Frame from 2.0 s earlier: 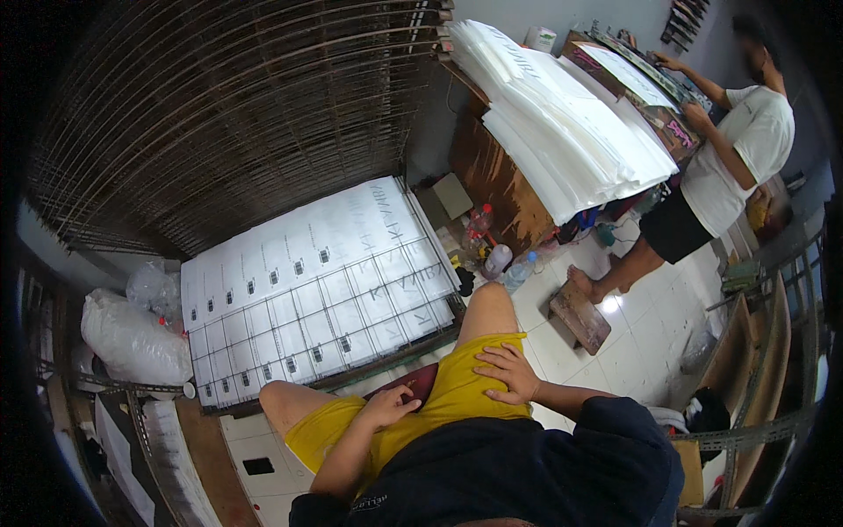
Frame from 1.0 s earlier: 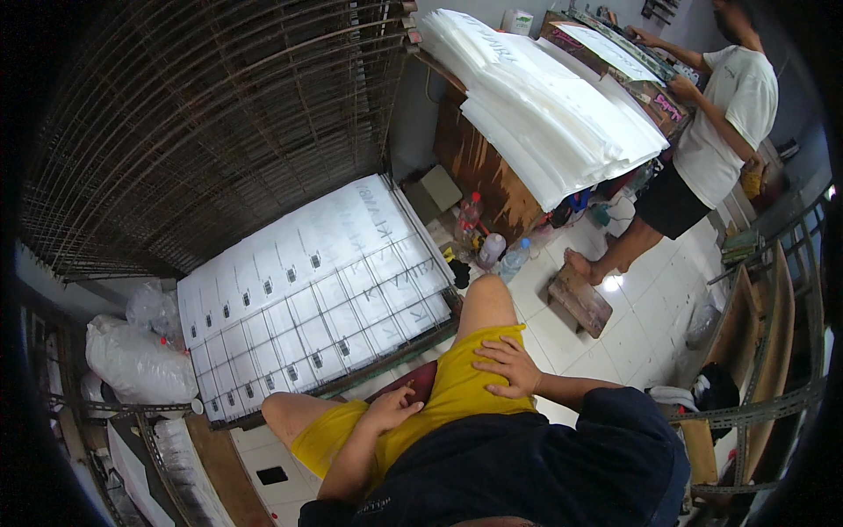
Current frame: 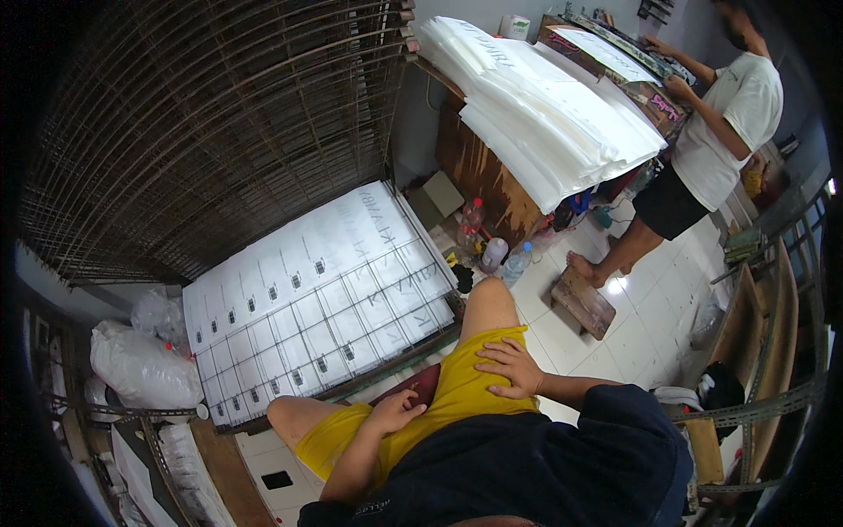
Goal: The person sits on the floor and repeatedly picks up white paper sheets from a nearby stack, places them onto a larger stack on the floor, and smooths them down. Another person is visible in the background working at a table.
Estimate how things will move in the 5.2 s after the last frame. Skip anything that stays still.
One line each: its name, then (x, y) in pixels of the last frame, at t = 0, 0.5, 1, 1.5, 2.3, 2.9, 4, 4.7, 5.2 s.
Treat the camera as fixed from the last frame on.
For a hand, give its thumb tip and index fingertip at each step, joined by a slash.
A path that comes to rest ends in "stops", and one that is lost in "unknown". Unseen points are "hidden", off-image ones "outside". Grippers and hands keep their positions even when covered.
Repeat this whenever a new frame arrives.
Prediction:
white KLAMBY printed sheet: (605, 54) (605, 54) (605, 54) (602, 66) (633, 182) (309, 311) (180, 382) (233, 382) (239, 382)
right hand: (492, 389)/(479, 367) (493, 389)/(480, 367) (597, 209)/(610, 194) (615, 88)/(648, 71) (572, 119)/(564, 105) (351, 218)/(355, 197) (169, 333)/(154, 327) (269, 361)/(259, 340) (280, 361)/(270, 340)

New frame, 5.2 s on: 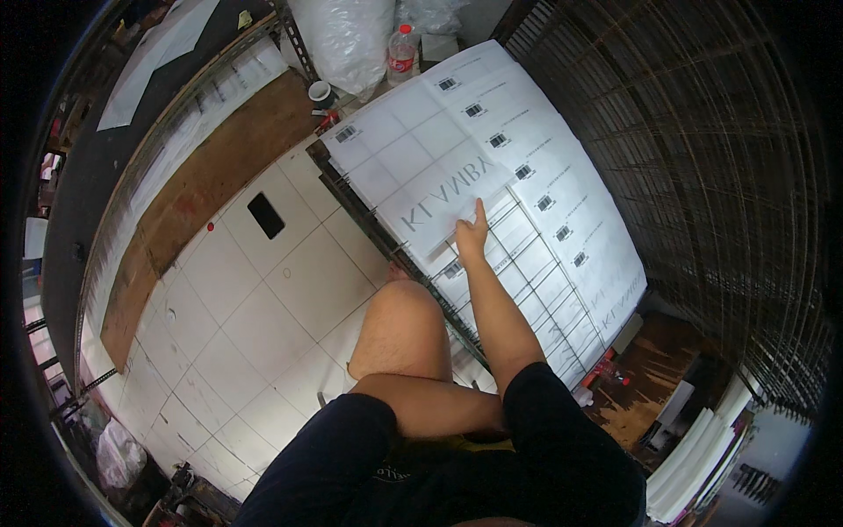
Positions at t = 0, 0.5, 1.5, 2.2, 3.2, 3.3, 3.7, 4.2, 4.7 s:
white KLAMBY printed sheet: hidden hidden hidden (720, 458) outside (684, 515) (651, 414) (576, 350) (464, 184)
left hand: (528, 443)/(531, 425) (528, 448)/(530, 431) (525, 451)/(533, 438) (512, 407)/(508, 385) (700, 481)/(718, 461) (707, 458)/(713, 437) (662, 352)/(652, 336) (534, 452)/(547, 440) (497, 434)/(519, 411)
right hand: (459, 224)/(480, 200) (466, 226)/(487, 203) (481, 233)/(491, 215) (684, 494)/(689, 496) (713, 501)/(720, 495) (721, 484)/(735, 486) (639, 395)/(670, 381) (608, 302)/(587, 254) (525, 260)/(546, 229)

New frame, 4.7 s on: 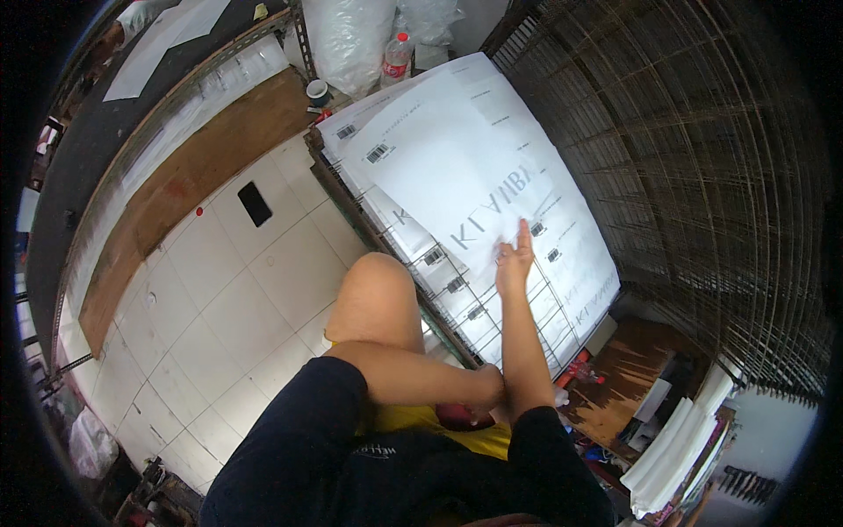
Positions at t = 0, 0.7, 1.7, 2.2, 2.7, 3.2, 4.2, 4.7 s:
white KLAMBY printed sheet: (448, 171) (430, 196) (399, 142) stops
white KLAMBY printed sheet: (714, 485) (714, 485) (714, 485) (714, 485) (707, 445) (704, 519) (598, 339) (521, 219)
left hand: (474, 420)/(495, 399) (463, 438)/(486, 409) (452, 434)/(473, 414) (472, 402)/(480, 375) (478, 396)/(483, 372) (668, 455)/(712, 443) (544, 315)/(524, 315) (467, 413)/(470, 394)
right hand: (501, 248)/(521, 220) (458, 264)/(482, 241) (512, 301)/(541, 285) (684, 494)/(689, 496) (667, 473)/(670, 470) (709, 500)/(713, 495) (610, 340)/(615, 319) (595, 276)/(611, 233)

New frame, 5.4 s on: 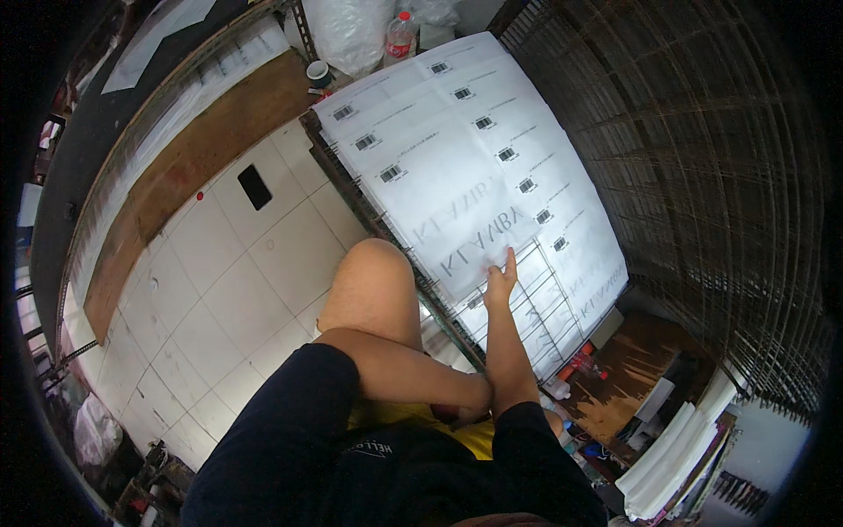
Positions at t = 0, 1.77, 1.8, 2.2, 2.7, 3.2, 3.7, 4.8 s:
white KLAMBY printed sheet: (454, 204) (416, 156) stops
white KLAMBY printed sheet: hidden (699, 486) (699, 484) (702, 490) outside (629, 415) (591, 339) (471, 243)
left hand: (446, 429)/(470, 415) (462, 397)/(458, 370) (463, 396)/(459, 370) (481, 401)/(479, 378) (656, 481)/(714, 468) (669, 356)/(667, 335) (527, 497)/(539, 498) (563, 416)/(555, 394)
right hand: (491, 267)/(511, 247) (664, 506)/(676, 520) (665, 503)/(677, 517) (687, 506)/(696, 508) (721, 502)/(740, 490) (693, 360)/(710, 324) (607, 317)/(602, 277) (504, 299)/(520, 279)

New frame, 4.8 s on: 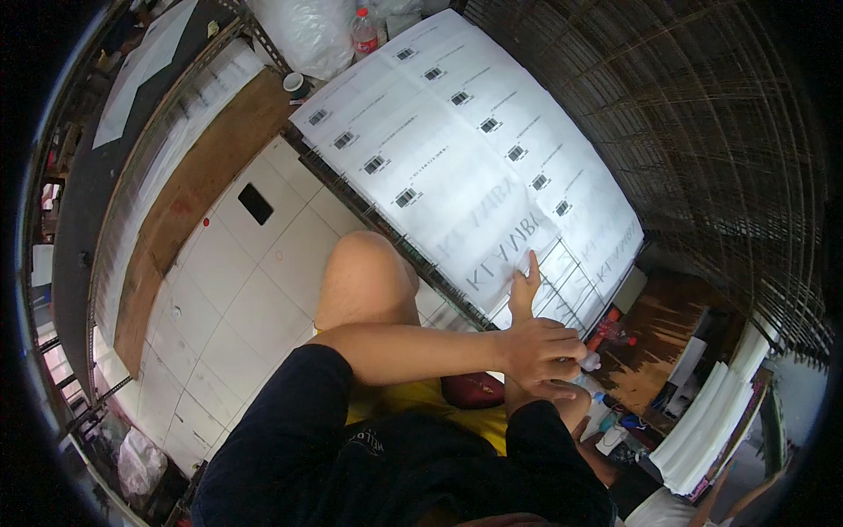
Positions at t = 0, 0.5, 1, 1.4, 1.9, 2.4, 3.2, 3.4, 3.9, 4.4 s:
white KLAMBY printed sheet: hidden hidden hidden hidden hidden hidden (723, 431) (727, 417) (732, 430) (665, 382)
left hand: (573, 393)/(561, 369) (573, 394)/(563, 369) (573, 392)/(566, 369) (573, 392)/(561, 367) (566, 392)/(561, 368) (563, 393)/(554, 371) (544, 366)/(544, 356) (543, 365)/(543, 355) (561, 396)/(564, 380) (677, 377)/(673, 344)
right hand: (514, 274)/(529, 252) (511, 273)/(529, 251) (512, 273)/(528, 251) (512, 273)/(530, 250) (511, 274)/(525, 256) (526, 270)/(536, 254) (699, 498)/(700, 505) (697, 485)/(698, 505) (701, 483)/(720, 474) (614, 425)/(629, 417)

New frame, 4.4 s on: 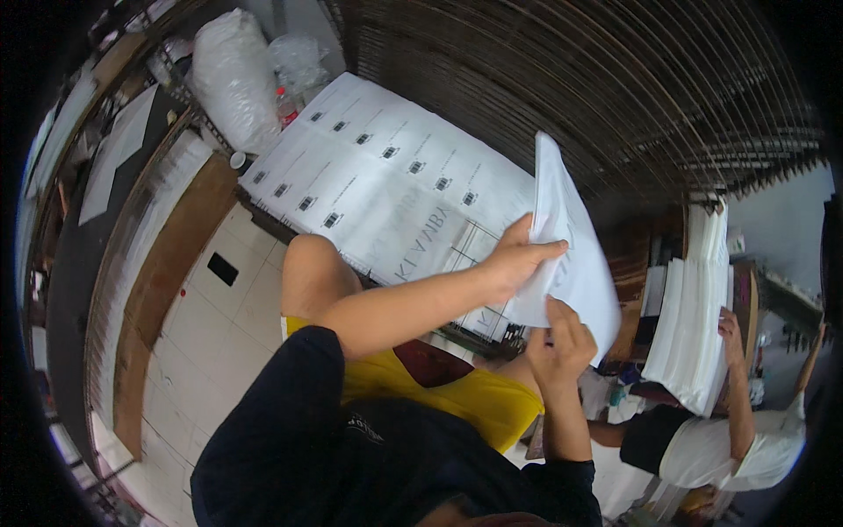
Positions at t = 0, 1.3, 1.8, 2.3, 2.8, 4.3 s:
white KLAMBY printed sheet: (569, 257) (415, 179) (421, 242) (415, 244) (413, 241) (424, 240)
left hand: (571, 243)/(564, 228) (470, 400)/(482, 388) (464, 390)/(482, 378) (470, 388)/(481, 375) (471, 389)/(481, 373) (471, 370)/(474, 352)
right hand: (545, 321)/(551, 301) (525, 218)/(531, 194) (482, 280)/(492, 262) (476, 283)/(486, 265) (473, 283)/(485, 265) (558, 352)/(567, 340)

